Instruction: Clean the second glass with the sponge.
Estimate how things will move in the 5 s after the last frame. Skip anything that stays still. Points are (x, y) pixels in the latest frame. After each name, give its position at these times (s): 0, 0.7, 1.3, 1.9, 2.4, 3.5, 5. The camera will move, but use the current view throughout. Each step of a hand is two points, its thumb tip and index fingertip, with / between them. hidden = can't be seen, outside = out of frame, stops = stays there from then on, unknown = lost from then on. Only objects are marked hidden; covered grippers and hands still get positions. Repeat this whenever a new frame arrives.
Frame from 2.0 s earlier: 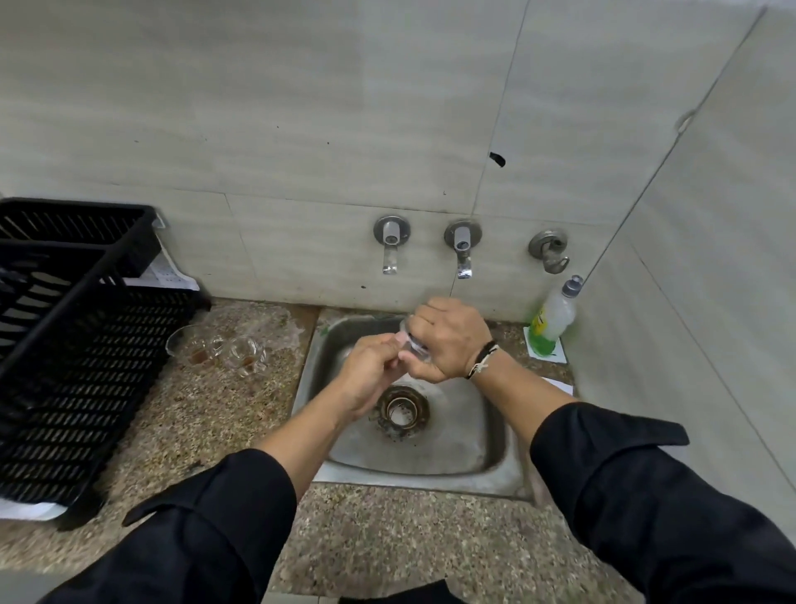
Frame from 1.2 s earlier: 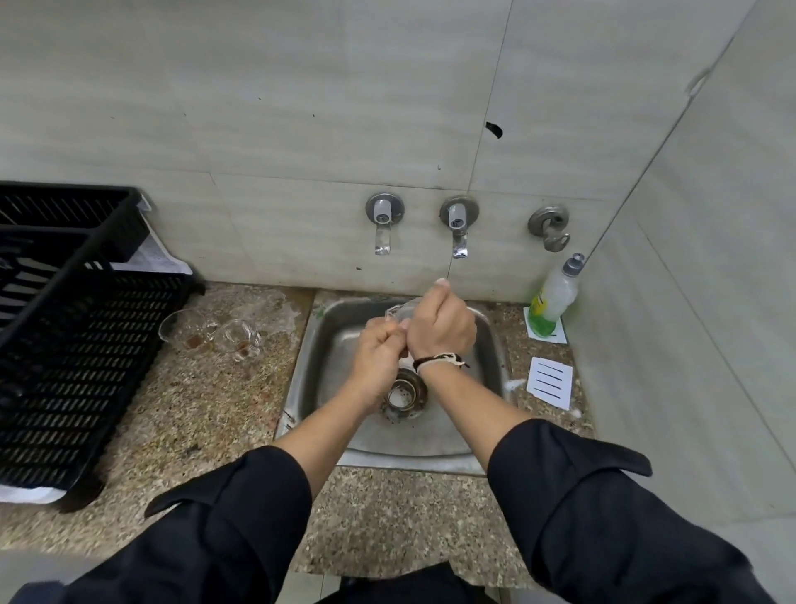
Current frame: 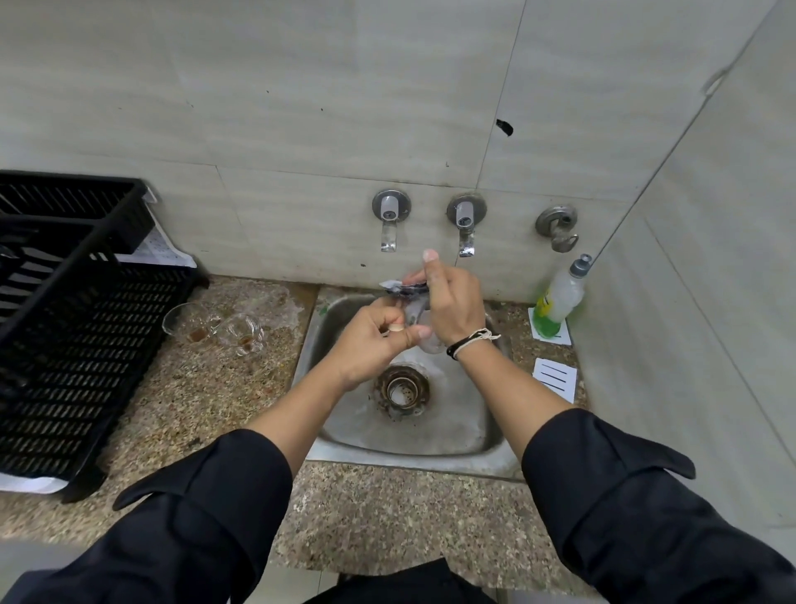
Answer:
clear glass cup: (423, 324) (424, 322) (437, 329) (439, 337) (441, 347) (414, 346) (421, 329)
dark gray scrub sponge: (405, 288) (427, 285) (438, 288) (445, 300) (444, 310) (428, 309) (436, 311)
left hand: (424, 333)/(389, 340) (432, 336)/(399, 340) (431, 337)/(396, 343) (433, 344)/(397, 349) (432, 351)/(394, 357) (429, 368)/(415, 329) (426, 335)/(421, 314)
right hand: (429, 250)/(406, 286) (448, 285)/(448, 301) (446, 284)/(443, 297) (460, 300)/(457, 312) (458, 319)/(450, 326) (400, 307)/(419, 309) (432, 332)/(438, 290)

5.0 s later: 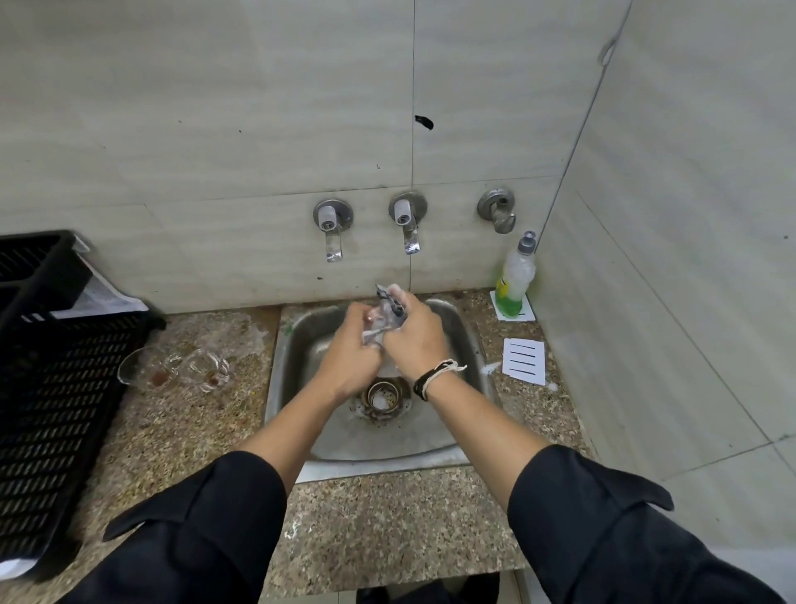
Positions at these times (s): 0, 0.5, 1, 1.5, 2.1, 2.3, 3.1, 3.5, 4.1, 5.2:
clear glass cup: (378, 331) (380, 335) (374, 340) (361, 324) (355, 304) (362, 306) (345, 296) (351, 295) (340, 298) (338, 309)
dark gray scrub sponge: (388, 311) (386, 317) (377, 319) (374, 304) (375, 280) (381, 279) (368, 268) (384, 295) (376, 305) (370, 297)
left hand: (383, 337)/(376, 317) (379, 345)/(376, 323) (369, 343)/(362, 322) (365, 327)/(350, 311) (352, 311)/(353, 293) (357, 310)/(358, 298) (349, 307)/(348, 293) (352, 301)/(351, 292) (344, 310)/(343, 296) (341, 298)/(343, 295)
right hand: (387, 333)/(387, 290) (390, 335)/(385, 298) (387, 334)/(375, 310) (376, 320)/(371, 301) (378, 303)/(377, 275) (372, 304)/(379, 279) (369, 290)/(373, 273) (355, 282)/(370, 314) (381, 258)/(363, 282) (387, 284)/(373, 308)

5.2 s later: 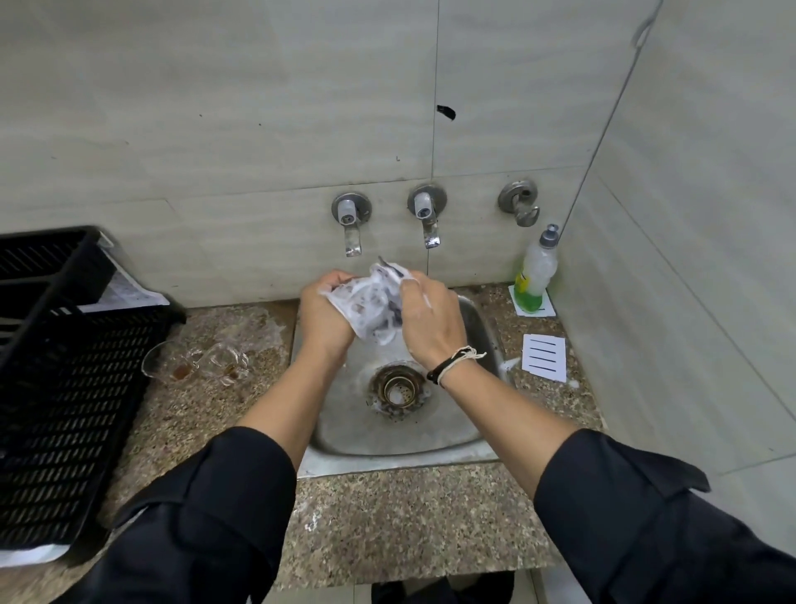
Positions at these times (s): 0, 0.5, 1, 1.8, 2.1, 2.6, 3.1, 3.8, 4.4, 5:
clear glass cup: (358, 305) (377, 302) (393, 305) (384, 300) (390, 295) (394, 316) (392, 312) (383, 305) (364, 331) (362, 330)
dark gray scrub sponge: (392, 293) (408, 298) (415, 293) (414, 282) (400, 276) (412, 285) hidden hidden (428, 319) (381, 315)
left hand: (361, 293)/(364, 291) (383, 292)/(373, 283) (387, 312)/(395, 290) (401, 309)/(393, 286) (398, 314)/(391, 291) (407, 299)/(421, 297) (383, 310)/(404, 313) (369, 304)/(389, 302) (342, 320)/(360, 312) (365, 321)/(375, 316)
right hand: (409, 280)/(395, 304) (390, 306)/(391, 286) (417, 320)/(415, 271) (418, 308)/(414, 264) (417, 303)/(399, 248) (417, 303)/(408, 274) (400, 326)/(388, 323) (382, 322)/(375, 314) (435, 337)/(426, 317) (370, 318)/(369, 312)

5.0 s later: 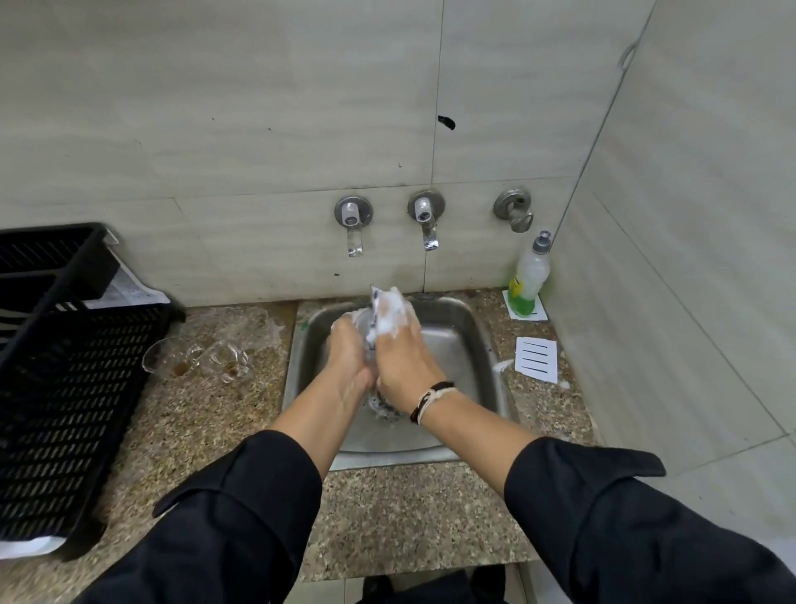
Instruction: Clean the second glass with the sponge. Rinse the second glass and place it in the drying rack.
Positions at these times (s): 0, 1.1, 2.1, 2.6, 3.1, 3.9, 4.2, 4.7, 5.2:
clear glass cup: (363, 328) (385, 310) (408, 344) (426, 348) (397, 289) (390, 294) (382, 303) (415, 292) (424, 272)
dark gray scrub sponge: (383, 311) (447, 294) (529, 354) (539, 342) hidden hidden hidden hidden (539, 330)
left hand: (366, 320)/(376, 315) (380, 287)/(387, 293) (420, 321)/(414, 327) (440, 318)/(420, 333) (394, 253)/(387, 276) (386, 260)/(379, 283) (376, 273)/(372, 296) (398, 277)/(424, 280) (405, 275)/(432, 273)
right hand: (372, 314)/(371, 309) (458, 299)/(453, 298) (546, 364)/(546, 354) (523, 355)/(523, 355) (402, 208)/(417, 208) (423, 294)/(417, 285) (410, 290)/(403, 273) (426, 263)/(422, 260) (430, 307)/(420, 294)

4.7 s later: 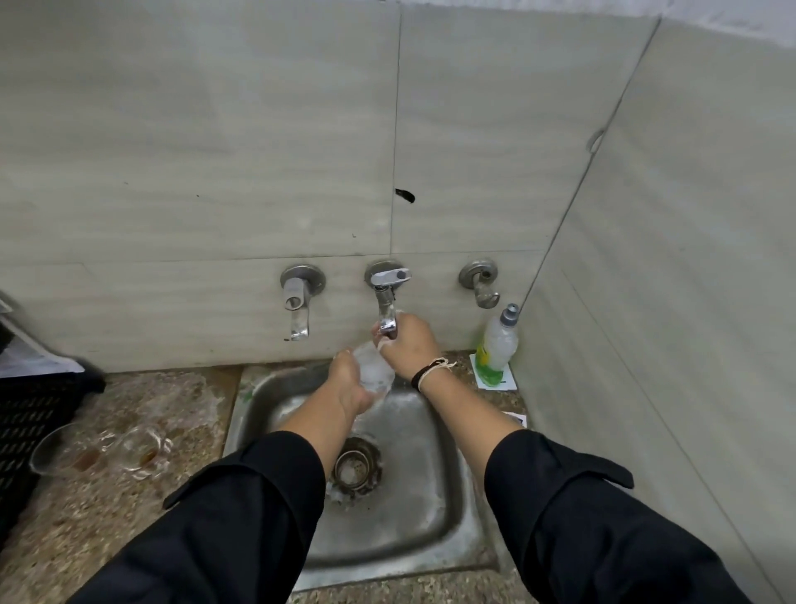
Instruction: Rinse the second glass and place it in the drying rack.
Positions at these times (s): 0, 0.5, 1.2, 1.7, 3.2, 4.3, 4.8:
clear glass cup: (372, 367) (382, 348) (370, 350) (373, 355) (378, 365) (383, 358) (371, 352)
left hand: (353, 352)/(383, 353) (361, 349)/(392, 347) (350, 341)/(385, 346) (363, 346)/(392, 340) (371, 374)/(381, 370) (372, 324)/(371, 336) (375, 334)/(381, 340)
right hand: (384, 341)/(379, 338) (387, 393)/(377, 375) (392, 385)/(380, 373) (380, 381)/(375, 368) (387, 341)/(390, 344) (387, 333)/(386, 352) (370, 362)/(386, 361)

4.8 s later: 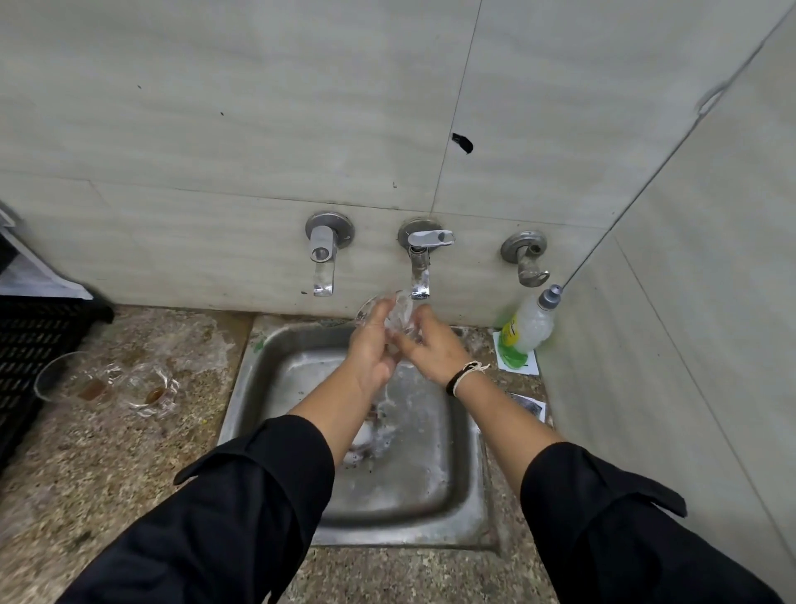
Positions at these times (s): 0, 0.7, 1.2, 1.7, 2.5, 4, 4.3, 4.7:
clear glass cup: (396, 318) (391, 331) (426, 328) (429, 327) (400, 318) (407, 331) (413, 331) (415, 338)
left hand: (401, 300)/(406, 306) (384, 293)/(395, 313) (417, 302)/(420, 310) (441, 308)/(425, 301) (409, 325)/(405, 313) (376, 299)/(390, 325) (400, 301)/(397, 320) (398, 303)/(399, 326)
right hand: (394, 329)/(411, 330) (404, 305)/(403, 324) (438, 297)/(423, 319) (445, 315)/(418, 320) (418, 363)/(389, 311) (423, 304)/(404, 327) (427, 314)/(413, 330) (428, 319)/(418, 338)

